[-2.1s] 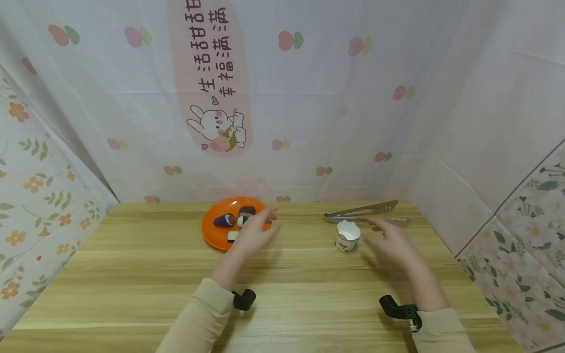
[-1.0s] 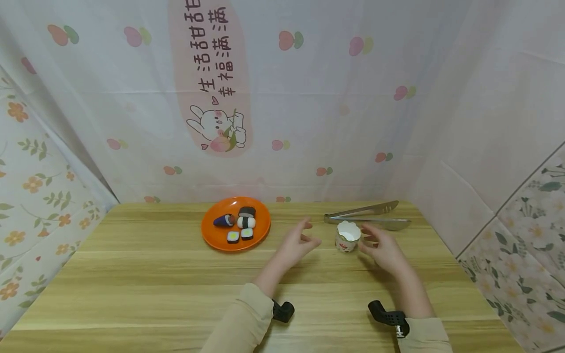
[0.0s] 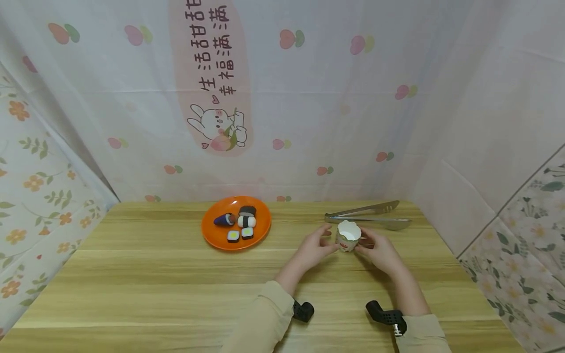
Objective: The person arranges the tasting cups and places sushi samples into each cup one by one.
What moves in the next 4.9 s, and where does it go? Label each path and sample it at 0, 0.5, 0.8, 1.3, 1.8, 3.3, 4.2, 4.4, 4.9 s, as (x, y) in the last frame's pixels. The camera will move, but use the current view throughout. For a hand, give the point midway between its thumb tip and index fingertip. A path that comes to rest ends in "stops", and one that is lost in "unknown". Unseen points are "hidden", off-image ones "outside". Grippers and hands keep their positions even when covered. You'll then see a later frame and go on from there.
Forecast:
white patterned paper cup stack: (348, 239) (346, 238) (346, 239) (344, 239) (342, 239) (323, 239) (299, 246) (293, 247) (285, 254)
green paper cup: (349, 231) (348, 231) (347, 232) (345, 232) (343, 231) (324, 230) (299, 238) (294, 240) (284, 246)
left hand: (339, 235) (342, 235) (343, 235) (343, 236) (341, 236) (323, 236) (297, 245) (292, 246) (286, 253)
right hand: (360, 238) (356, 239) (355, 239) (354, 240) (352, 239) (331, 238) (307, 248) (302, 249) (294, 255)

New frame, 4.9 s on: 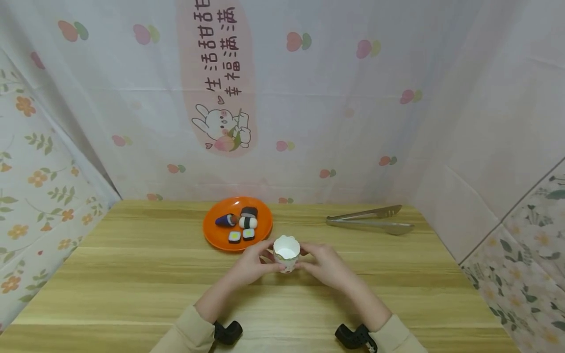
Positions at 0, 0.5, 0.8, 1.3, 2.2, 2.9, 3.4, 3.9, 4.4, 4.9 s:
white patterned paper cup stack: (286, 256) (282, 260) (282, 263) (281, 264) (278, 266) (275, 267) (275, 269) (275, 273) (275, 272) (275, 268)
green paper cup: (286, 248) (282, 252) (282, 255) (281, 256) (278, 259) (275, 258) (275, 259) (276, 258) (278, 252) (286, 233)
left hand: (288, 255) (284, 261) (284, 262) (283, 263) (280, 264) stops
right hand: (295, 258) (292, 262) (293, 262) (292, 259) (290, 267) (288, 267) (288, 266) (288, 265) (290, 258) (297, 240)

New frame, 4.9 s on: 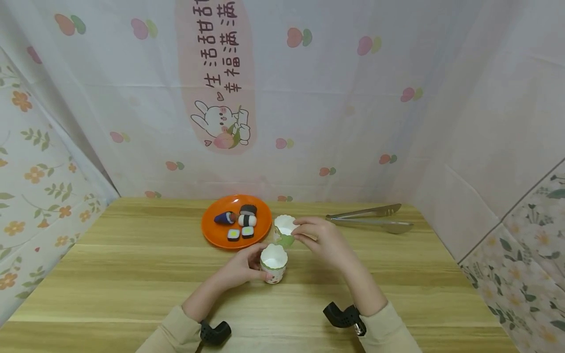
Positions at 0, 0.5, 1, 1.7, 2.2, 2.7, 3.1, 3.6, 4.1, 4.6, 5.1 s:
right hand: (297, 238) (299, 230) (297, 235) (296, 242) (295, 241) (294, 239) (290, 244) (287, 260) (286, 270) stops

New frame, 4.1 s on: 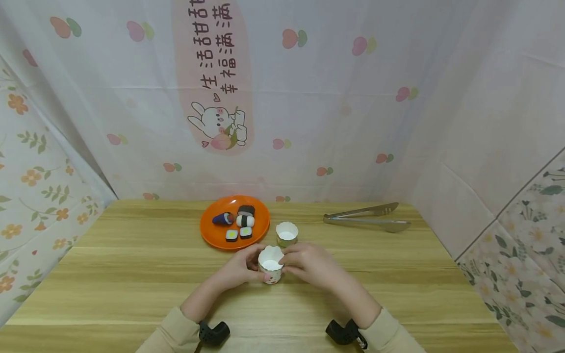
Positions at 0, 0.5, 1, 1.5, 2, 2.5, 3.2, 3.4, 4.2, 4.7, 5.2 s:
green paper cup: (271, 260) (272, 260) (272, 260) (274, 257) (278, 252) (286, 244) (306, 232) (309, 231) stops
right hand: (284, 270) (285, 270) (286, 269) (289, 266) (293, 260) (300, 253) (319, 240) stops

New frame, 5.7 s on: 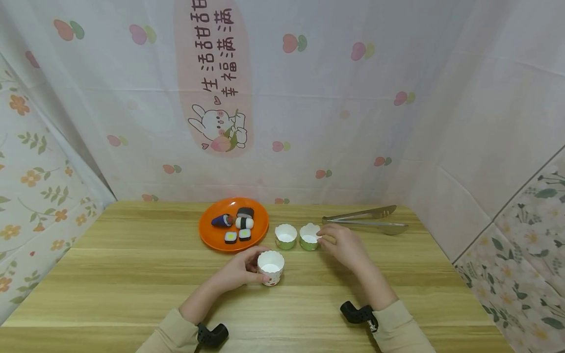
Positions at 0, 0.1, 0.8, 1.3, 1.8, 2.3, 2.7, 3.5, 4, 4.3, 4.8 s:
right hand: (320, 239) (319, 239) (305, 247) (292, 260) (287, 267) (284, 269) (284, 273) (284, 273) (284, 272) stops

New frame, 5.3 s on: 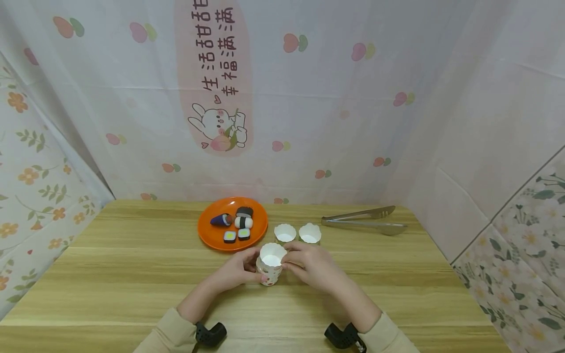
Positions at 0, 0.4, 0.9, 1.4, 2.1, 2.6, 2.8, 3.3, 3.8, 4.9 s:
white patterned paper cup: (273, 258) (274, 257) (275, 256) (277, 253) (286, 247) (290, 248) (289, 250) (286, 255) (284, 259) (283, 259)
right hand: (285, 267) (286, 265) (287, 264) (289, 261) (297, 255) (300, 256) (299, 257) (296, 263) stops

